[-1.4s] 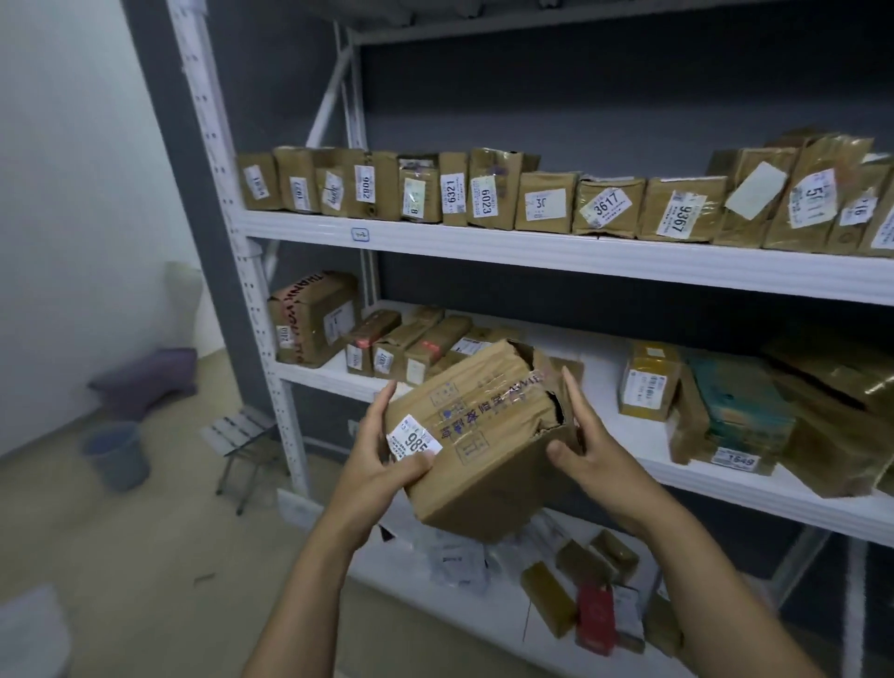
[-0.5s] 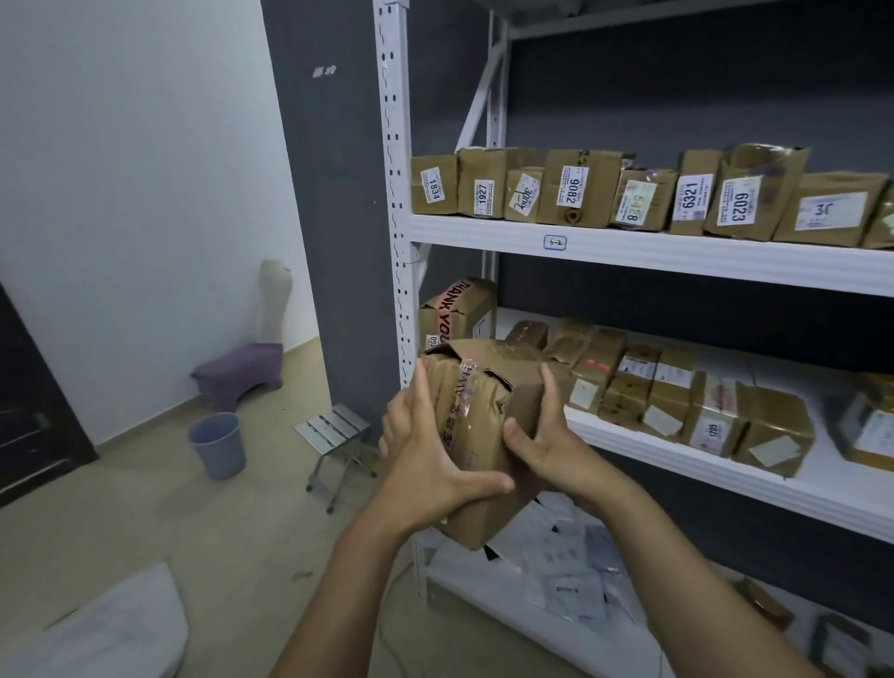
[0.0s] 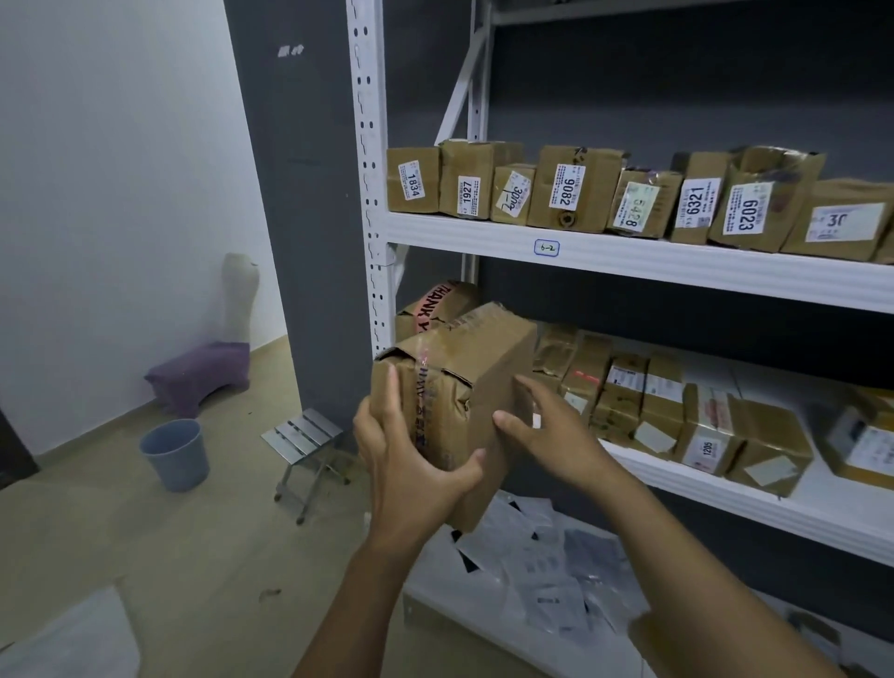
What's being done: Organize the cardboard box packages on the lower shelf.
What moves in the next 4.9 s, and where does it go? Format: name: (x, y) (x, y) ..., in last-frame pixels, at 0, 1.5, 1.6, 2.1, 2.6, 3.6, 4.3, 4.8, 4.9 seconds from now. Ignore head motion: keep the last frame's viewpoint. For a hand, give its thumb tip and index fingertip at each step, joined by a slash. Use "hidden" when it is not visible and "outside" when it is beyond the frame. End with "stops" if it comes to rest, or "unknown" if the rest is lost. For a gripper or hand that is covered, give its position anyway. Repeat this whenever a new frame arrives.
large cardboard box labeled 9854: (458, 405) (499, 334) (495, 335) (440, 373) (379, 423) (434, 423) (442, 420) (449, 416) (448, 413)
small dark brown box labeled 3004: (508, 357) (508, 357) (508, 357) (508, 357) (508, 357) (508, 350) (535, 364) stops
taped narrow box labeled 3007: (553, 356) (553, 356) (553, 356) (553, 356) (553, 356) (553, 356) (586, 354) (597, 355) (595, 356)
long narrow box with red tape mark: (584, 375) (584, 375) (584, 375) (584, 375) (584, 375) (584, 375) (618, 390) (630, 390) (627, 391)
narrow box with barcode label: (620, 394) (620, 394) (620, 394) (620, 394) (620, 394) (620, 394) (659, 406) (670, 405) (667, 405)
narrow box with two white labels: (659, 405) (659, 405) (659, 405) (659, 405) (659, 405) (659, 405) (698, 412) (712, 412) (711, 412)
box with white and red tape: (708, 429) (708, 429) (708, 429) (708, 429) (708, 429) (708, 429) (754, 436) (769, 438) (766, 439)
small brown box with tilted white sticker: (770, 446) (770, 446) (770, 446) (770, 446) (770, 446) hidden (814, 455) (826, 457) (828, 460)
left hand: (489, 457)/(394, 361) (494, 349)/(438, 295) (485, 351)/(425, 298) (416, 358)/(360, 295) (376, 403)/(375, 325) (446, 401)/(468, 354) (452, 390)/(478, 348) (456, 388)/(472, 338) (449, 386)/(463, 336)
right hand: (495, 410)/(514, 370) (533, 344)/(560, 319) (533, 344)/(563, 321) (481, 391)/(492, 380) (416, 428)/(437, 388) (488, 361)/(499, 337) (519, 369)/(532, 353) (522, 370)/(541, 348) (518, 373)/(537, 359)

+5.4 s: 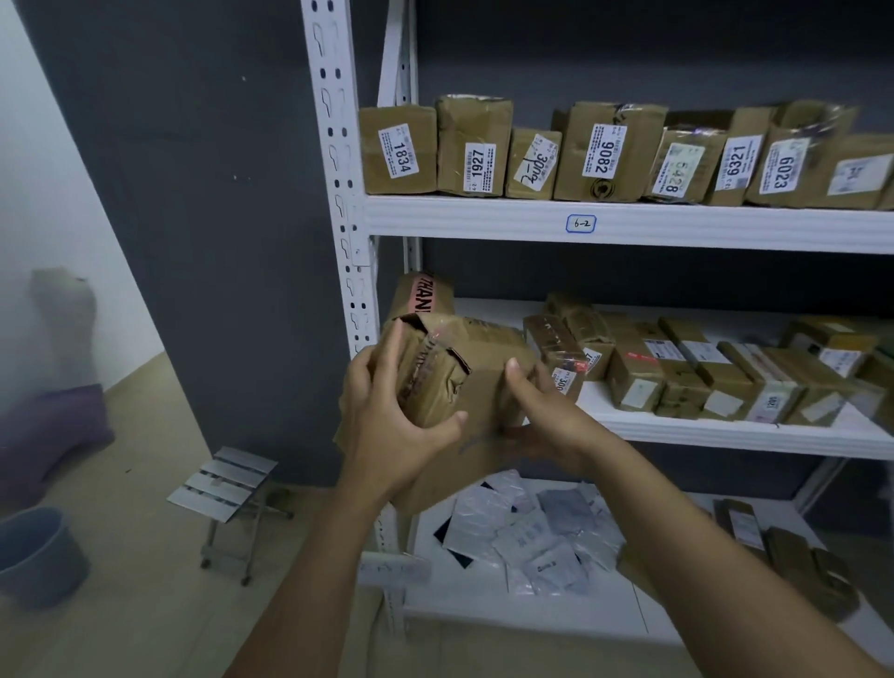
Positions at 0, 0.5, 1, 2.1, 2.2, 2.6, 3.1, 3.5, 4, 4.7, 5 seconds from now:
large cardboard box labeled 9854: (450, 403) (502, 387) (498, 355) (481, 333) stops
small dark brown box labeled 3004: (556, 355) (556, 355) (556, 355) (556, 355) (548, 353) (538, 354) (537, 357) (535, 350) stops
narrow box with two white labels: (708, 366) (708, 366) (708, 366) (708, 366) (708, 366) (708, 366) (708, 366) (708, 366) (708, 366) (697, 355) (688, 362)
left hand: (467, 416)/(400, 316) (504, 402)/(466, 334) (462, 321)/(456, 303) (481, 326)/(471, 290) (480, 324)/(470, 293) (480, 323)/(473, 295) (514, 332)/(505, 300) (602, 344)/(609, 311) (598, 376)/(607, 344) (622, 392)/(613, 347) (624, 390)/(621, 348)
right hand: (504, 357)/(509, 357) (511, 389)/(531, 334) (515, 356)/(520, 310) (506, 337)/(514, 295) (531, 333)/(545, 303) (523, 355)/(529, 329) (541, 359)/(538, 332) (624, 372)/(623, 346) (632, 384)/(624, 345) (668, 358)/(672, 338) (685, 376)/(690, 352)

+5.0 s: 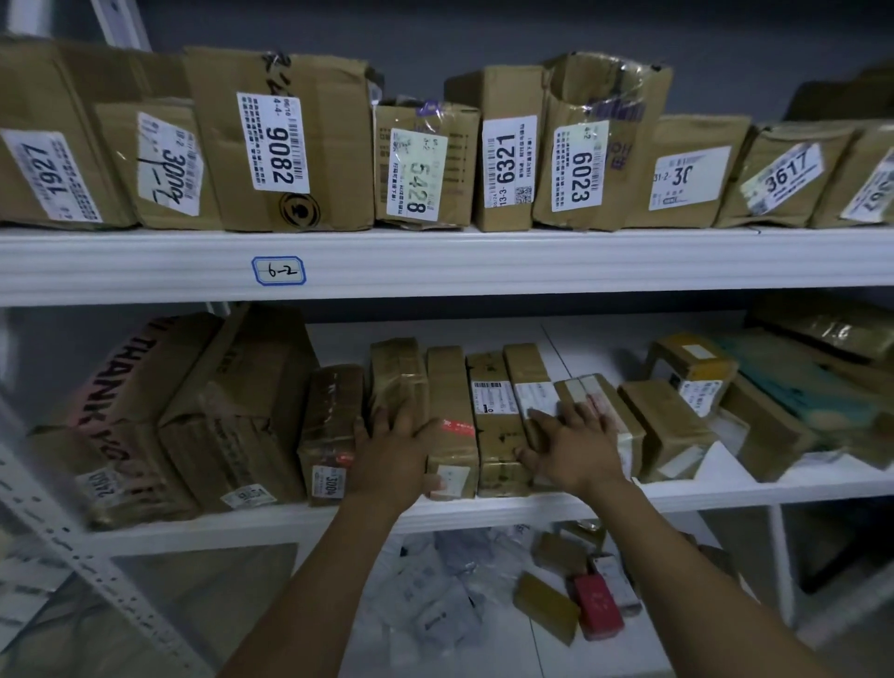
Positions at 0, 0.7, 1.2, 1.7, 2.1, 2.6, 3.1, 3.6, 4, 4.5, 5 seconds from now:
small brown box with tilted white sticker: (668, 429) (650, 422) (646, 423) (651, 430) stops
small yellow-taped box: (690, 373) (690, 373) (690, 373) (690, 373) (693, 384) (693, 384) (742, 351) (780, 373) (740, 370) (727, 407) (707, 426)
left hand: (441, 476)/(440, 412) (557, 473)/(560, 411) (603, 443)/(590, 393) (722, 388)/(698, 348) (729, 385)/(695, 324) (739, 392)/(690, 334) (779, 358)/(710, 299) (833, 415)/(778, 337) (789, 416)/(747, 352) (731, 432)/(709, 386) (708, 455)/(689, 395)
right hand: (519, 446)/(532, 405) (616, 425)/(632, 405) (634, 429)/(643, 415) (782, 402)/(771, 393) (811, 414)/(778, 381) (829, 412)/(779, 382) (829, 372)/(802, 346) (830, 350)/(763, 359) (768, 387)/(779, 329) (748, 429)/(737, 365) (727, 444)/(707, 396)

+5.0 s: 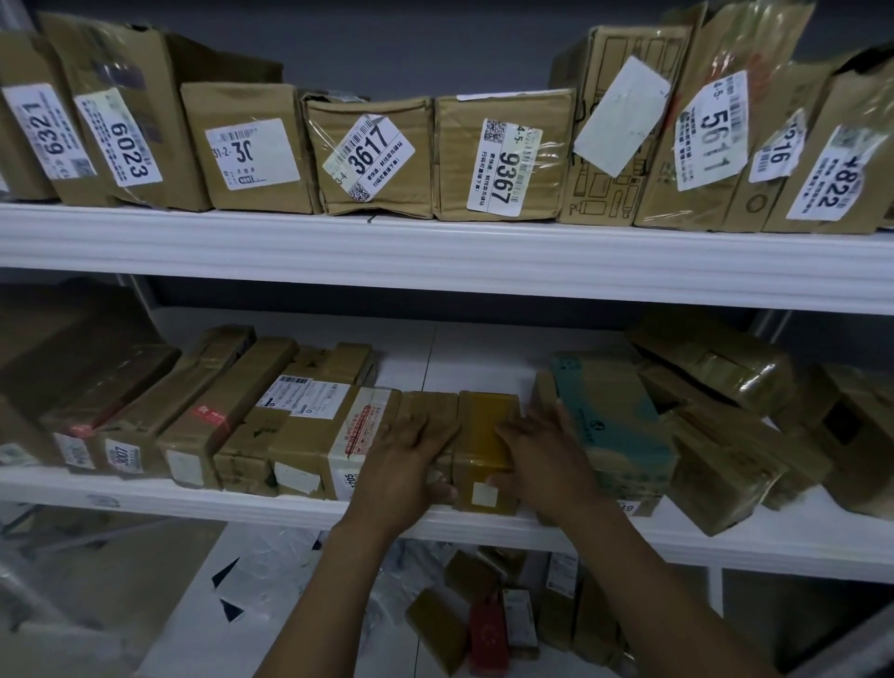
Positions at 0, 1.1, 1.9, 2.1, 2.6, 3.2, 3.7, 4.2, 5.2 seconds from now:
small dark brown box labeled 3004: (109, 403) (109, 403) (109, 403) (109, 405) (108, 411) (134, 406) stops
small yellow-taped box: (485, 450) (504, 441) stops
thin flat cardboard box: (546, 419) (551, 387) (142, 396) (53, 379) outside (50, 356) (59, 394) (66, 403) (66, 403)
left hand: (458, 480)/(455, 411) (494, 455)/(482, 408) (149, 414)/(164, 412) (7, 395)/(13, 370) outside (45, 377)/(51, 355) (12, 467)/(43, 389) (29, 428)/(30, 356) (34, 434)/(36, 370)
right hand: (480, 471)/(489, 417) (571, 426)/(577, 411) (136, 498)/(124, 429) (56, 449)/(65, 417) (46, 417)/(58, 382) (79, 439)/(105, 428) (89, 433)/(85, 390) (90, 445)/(87, 393) (88, 429)/(109, 383)

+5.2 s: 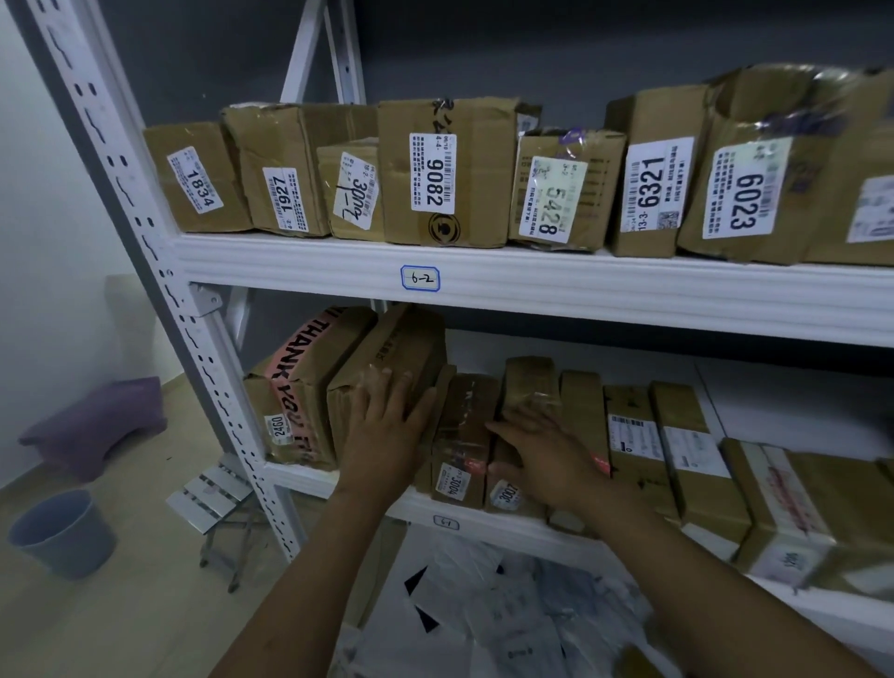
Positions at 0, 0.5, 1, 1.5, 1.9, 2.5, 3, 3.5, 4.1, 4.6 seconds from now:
left hand: (417, 456)/(422, 396) (623, 481)/(600, 446) outside outside outside outside outside outside outside outside
right hand: (485, 462)/(482, 414) (727, 491)/(724, 466) outside outside outside outside outside outside outside outside

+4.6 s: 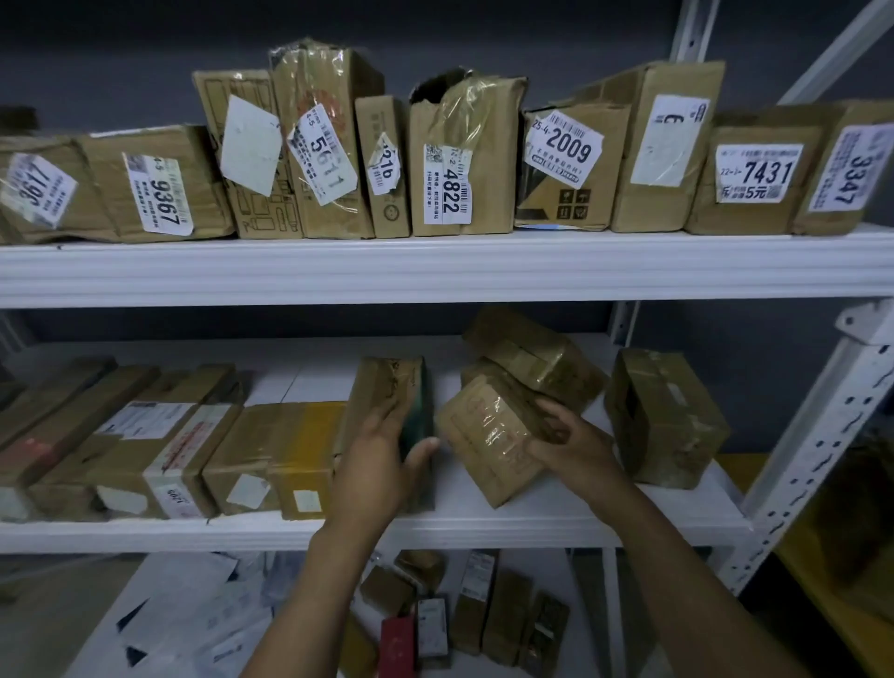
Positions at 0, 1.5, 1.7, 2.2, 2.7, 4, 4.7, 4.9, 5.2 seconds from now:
small clear-taped box with red print: (496, 436) (507, 463) (479, 457) (459, 449) (508, 462) (508, 462) hidden hidden hidden
cardboard box with shipping label and pale sticker: (535, 356) (535, 356) (535, 356) (535, 356) (527, 351) (533, 397) (510, 414) (479, 400) (478, 379)
long plain brown box: (510, 384) (510, 384) (510, 384) (510, 384) (510, 384) hidden hidden (575, 455) (572, 438)
left hand: (437, 436)/(412, 392) (438, 470)/(438, 413) (424, 469)/(424, 408) (449, 469)/(450, 422) (465, 467)/(454, 413) (504, 433)/(437, 373) (476, 472)/(416, 421) (495, 468)/(407, 422) (529, 433)/(436, 408)
right hand: (522, 441)/(531, 398) (495, 486)/(504, 419) (472, 479)/(483, 415) (455, 477)/(463, 413) (542, 386)/(559, 338) (615, 429)/(598, 410) (579, 469)/(586, 435) (571, 463)/(580, 430) (571, 465)/(575, 424)

